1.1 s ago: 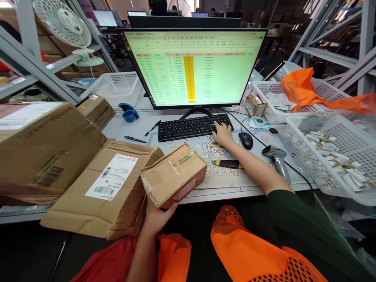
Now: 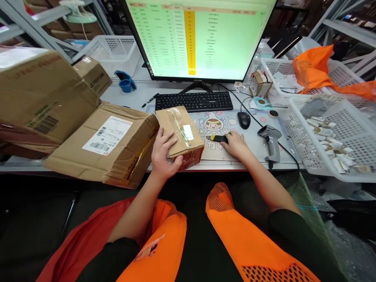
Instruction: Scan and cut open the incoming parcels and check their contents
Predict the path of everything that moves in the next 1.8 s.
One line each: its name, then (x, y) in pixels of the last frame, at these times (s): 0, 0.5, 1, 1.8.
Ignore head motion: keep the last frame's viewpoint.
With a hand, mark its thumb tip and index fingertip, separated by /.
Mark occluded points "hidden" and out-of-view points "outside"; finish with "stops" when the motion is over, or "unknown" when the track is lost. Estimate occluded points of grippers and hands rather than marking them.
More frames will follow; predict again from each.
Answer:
black and yellow utility knife: (220, 139) (215, 165) (219, 156) (245, 159)
left hand: (183, 155)/(178, 140) (189, 153)/(190, 138) (189, 155)/(189, 140) unknown
right hand: (222, 142)/(225, 136) (217, 173)/(215, 158) (223, 160)/(224, 148) (245, 164)/(247, 151)

